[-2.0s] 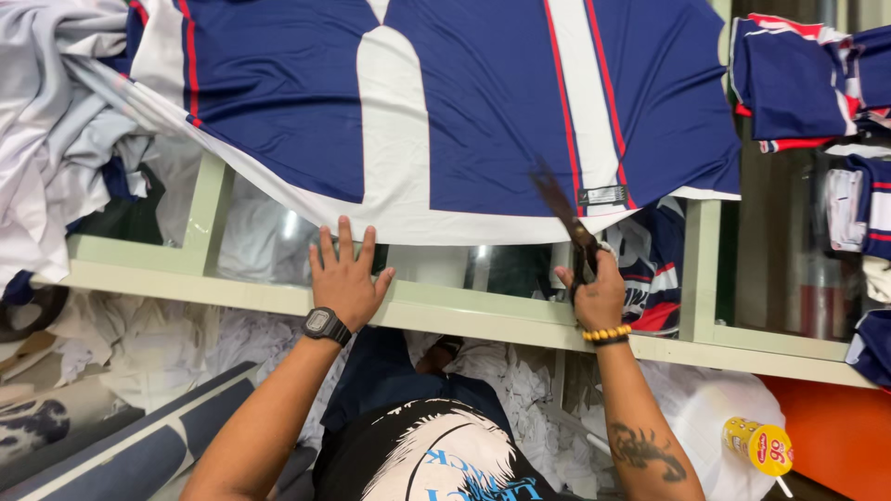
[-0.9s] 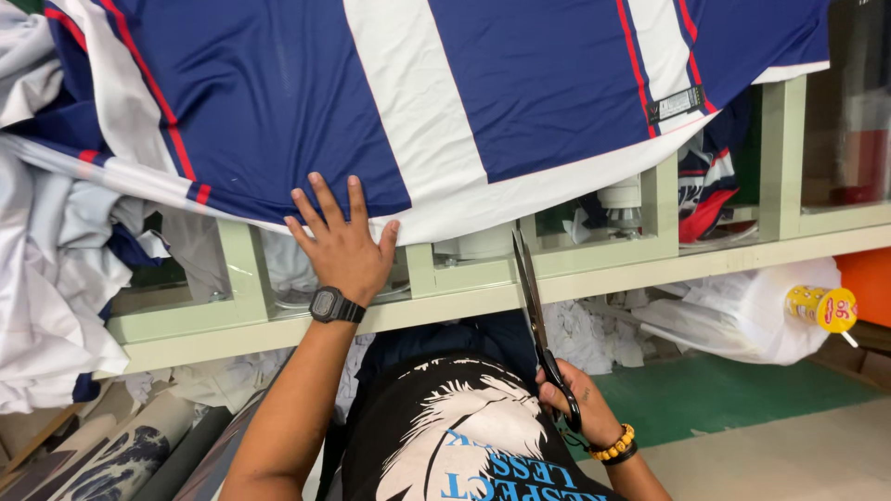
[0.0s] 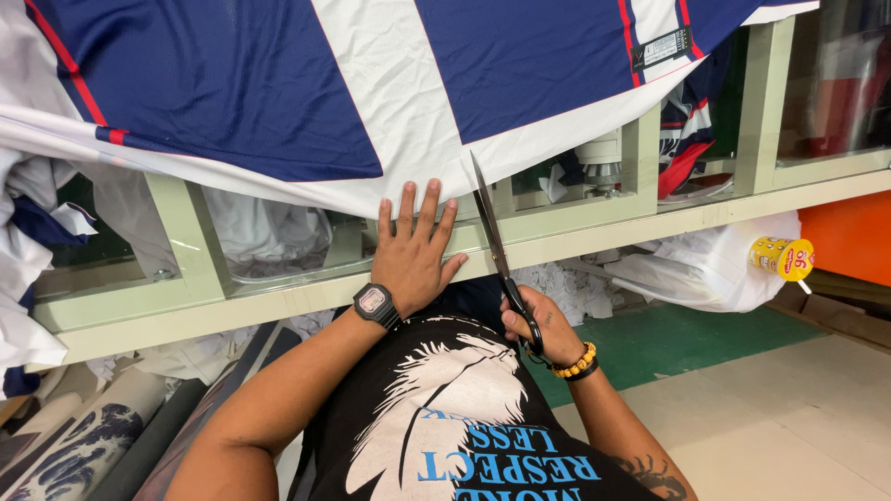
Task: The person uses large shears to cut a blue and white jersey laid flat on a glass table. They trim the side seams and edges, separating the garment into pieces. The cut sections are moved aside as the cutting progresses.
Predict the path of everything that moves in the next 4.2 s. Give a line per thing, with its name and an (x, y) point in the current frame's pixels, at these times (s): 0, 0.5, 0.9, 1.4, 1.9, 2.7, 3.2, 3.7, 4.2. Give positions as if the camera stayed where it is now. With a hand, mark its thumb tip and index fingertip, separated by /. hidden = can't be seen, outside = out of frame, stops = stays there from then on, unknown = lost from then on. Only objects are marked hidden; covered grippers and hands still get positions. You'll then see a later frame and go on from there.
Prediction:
large black-handled shears: (501, 264) (496, 255) (495, 254) (492, 236) (490, 227) (492, 219) (486, 195) (481, 180) (475, 170)
blue and white jersey fabric: (404, 67) (407, 72) (407, 71) (406, 65) (402, 65) (396, 54) (392, 47) (388, 41) (384, 35)
right hand: (504, 314)/(505, 313) (498, 300)/(503, 306) (493, 302)/(498, 310) (493, 280)/(500, 296) (491, 269)/(496, 286) (493, 259)/(502, 276) (490, 235)/(496, 253) (487, 216)/(490, 236) (477, 205)/(488, 224)

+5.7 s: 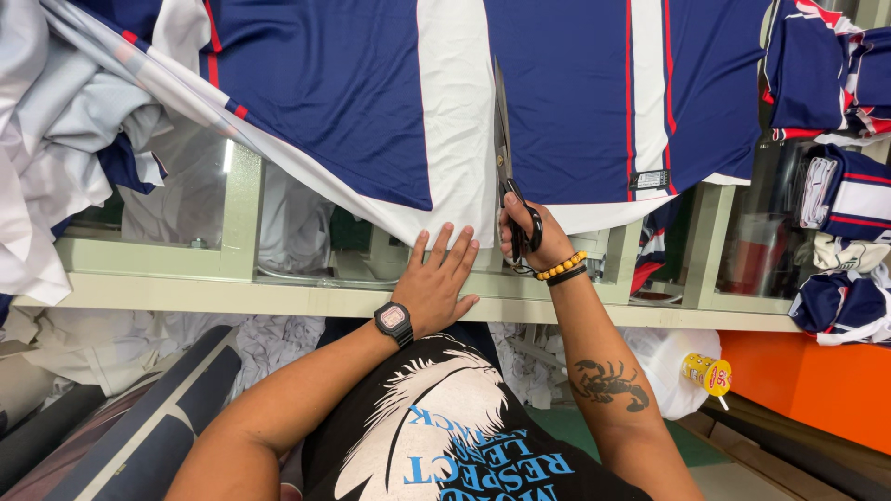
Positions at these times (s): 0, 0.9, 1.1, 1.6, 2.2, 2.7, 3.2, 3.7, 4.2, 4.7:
large black-handled shears: (505, 167) (503, 142) (504, 137) (504, 141) (503, 117) (513, 121) (523, 96) (534, 95) (541, 90) (546, 85)
blue and white jersey fabric: (465, 84) (470, 68) (471, 68) (468, 66) (467, 60) (469, 59) (477, 60) (486, 64) (489, 62) (495, 57)
right hand: (505, 187)/(500, 217) (506, 153)/(496, 190) (509, 149)/(499, 187) (502, 151)/(501, 185) (497, 123)/(497, 164) (507, 131)/(513, 165) (521, 104)/(523, 143) (538, 96)/(535, 138) (545, 94)/(544, 135) (547, 99)/(556, 129)

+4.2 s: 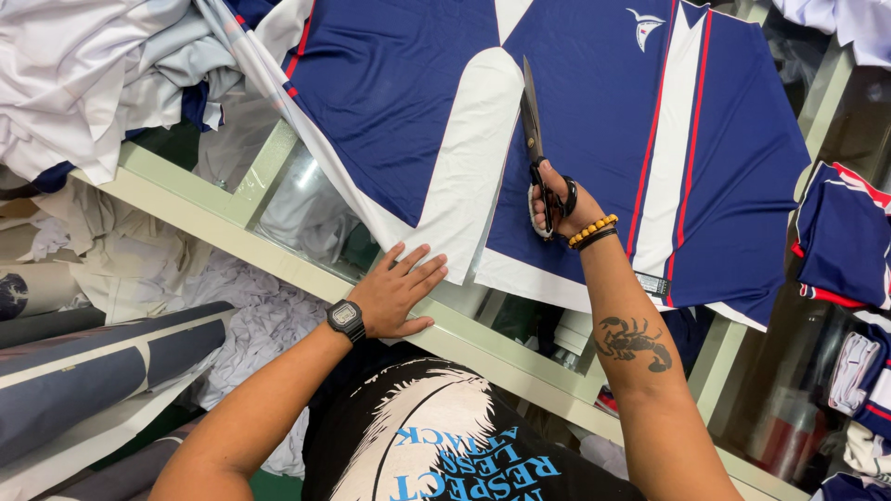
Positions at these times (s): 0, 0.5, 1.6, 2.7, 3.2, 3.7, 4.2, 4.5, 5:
large black-handled shears: (536, 149) (544, 149) (569, 136) (565, 110) (569, 108) (571, 107) (573, 105) (576, 101) (557, 101)
blue and white jersey fabric: (501, 118) (507, 115) (517, 104) (509, 91) (507, 90) (507, 89) (506, 88) (506, 86) (492, 88)
left hand: (430, 321)/(443, 267) (430, 318)/(441, 266) (439, 313)/(440, 266) (438, 312)/(437, 271) (439, 311)/(436, 271) (439, 310)/(436, 273) (439, 309)/(435, 272) (437, 310)/(435, 274) (428, 292)/(424, 258)
right hand: (538, 151)/(533, 190) (542, 159)/(548, 191) (578, 158)/(590, 182) (581, 128)/(593, 151) (585, 126)/(603, 148) (591, 125)/(606, 146) (591, 128)/(617, 144) (596, 123)/(620, 138) (563, 116)/(577, 135)

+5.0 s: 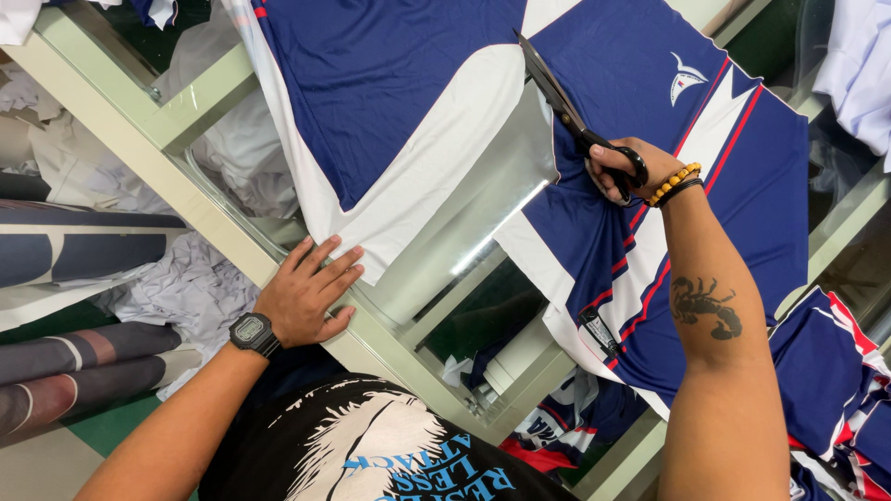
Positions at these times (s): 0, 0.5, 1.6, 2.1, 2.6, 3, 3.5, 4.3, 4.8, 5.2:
large black-handled shears: (574, 122) (593, 122) (559, 288) (338, 417) (244, 398) (243, 393) (229, 354) (241, 313) (240, 312) (234, 319)
blue and white jersey fabric: (501, 88) hidden (502, 95) (404, 130) (364, 100) (378, 112) (362, 123) (355, 132) stops
right hand: (574, 142)/(589, 174) (611, 149)/(629, 182) (569, 329)/(561, 358) (290, 474)/(281, 477) (157, 445)/(163, 456) (155, 434)/(163, 447) (152, 391)/(158, 403) (171, 333)/(172, 352) (171, 330)/(168, 353) (167, 333)/(166, 357)

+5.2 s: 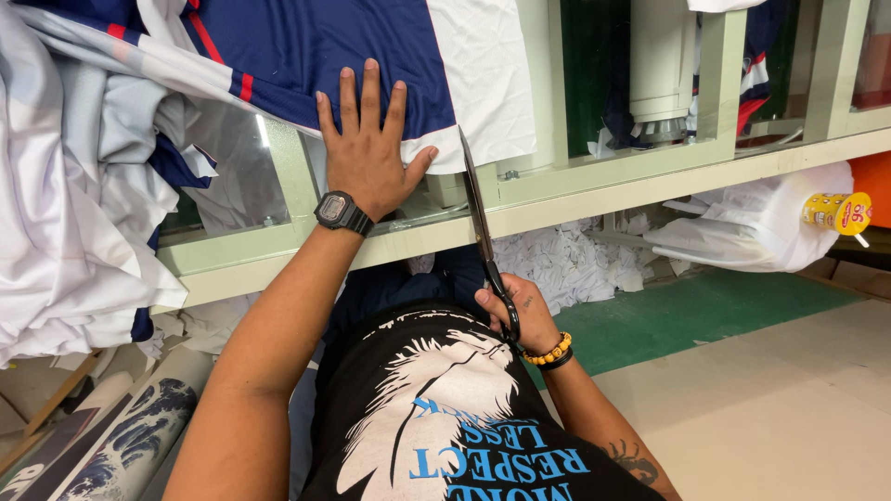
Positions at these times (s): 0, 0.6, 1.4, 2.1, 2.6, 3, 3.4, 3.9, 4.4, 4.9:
large black-handled shears: (486, 250) (483, 222) (479, 213) (475, 195) (476, 192) (472, 173) (470, 171) (468, 156) (466, 155) (456, 122)
blue and white jersey fabric: (397, 58) (391, 55) (390, 49) (389, 42) (389, 37) (387, 36) (390, 33) (385, 22) (384, 21) (380, 12)
right hand: (479, 292)/(485, 302) (480, 265)/(486, 280) (476, 257)/(485, 276) (475, 237)/(481, 260) (475, 232)/(483, 257) (473, 213)/(479, 240) (469, 211)/(477, 236) (471, 191)/(474, 216) (463, 190)/(477, 216) (465, 156)/(468, 186)

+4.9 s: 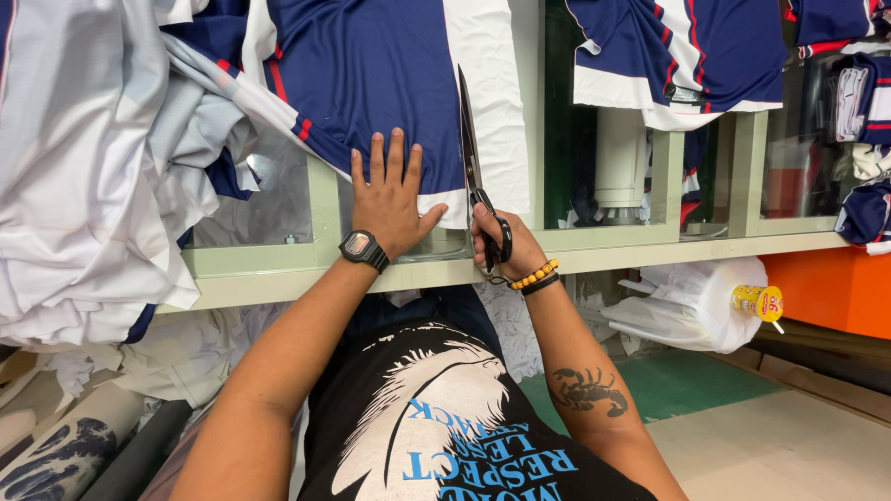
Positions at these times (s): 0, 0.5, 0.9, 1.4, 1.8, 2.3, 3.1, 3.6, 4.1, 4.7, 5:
large black-handled shears: (473, 177) (473, 165) (470, 154) (468, 152) (463, 129) (456, 118) (448, 96) (449, 92) (463, 82) (443, 74) (435, 54)
blue and white jersey fabric: (427, 86) (428, 80) (426, 71) (427, 65) (425, 59) (424, 52) (421, 36) (421, 34) (432, 17) outside outside
left hand: (446, 206)/(417, 141) (446, 205)/(417, 141) (445, 206)/(417, 140) (445, 207)/(417, 140) (445, 206)/(416, 139) (445, 207)/(416, 140) (446, 206)/(415, 138) (445, 206)/(417, 140) (438, 224)/(426, 186) (313, 2)/outside outside
right hand: (478, 204)/(475, 231) (478, 189)/(474, 220) (476, 173)/(470, 207) (467, 166)/(469, 200) (459, 141)/(459, 180) (449, 121)/(448, 166) (435, 89)/(438, 141) (423, 80)/(433, 132) (448, 80)/(447, 132) (433, 89)/(429, 131) (426, 74)/(421, 115)

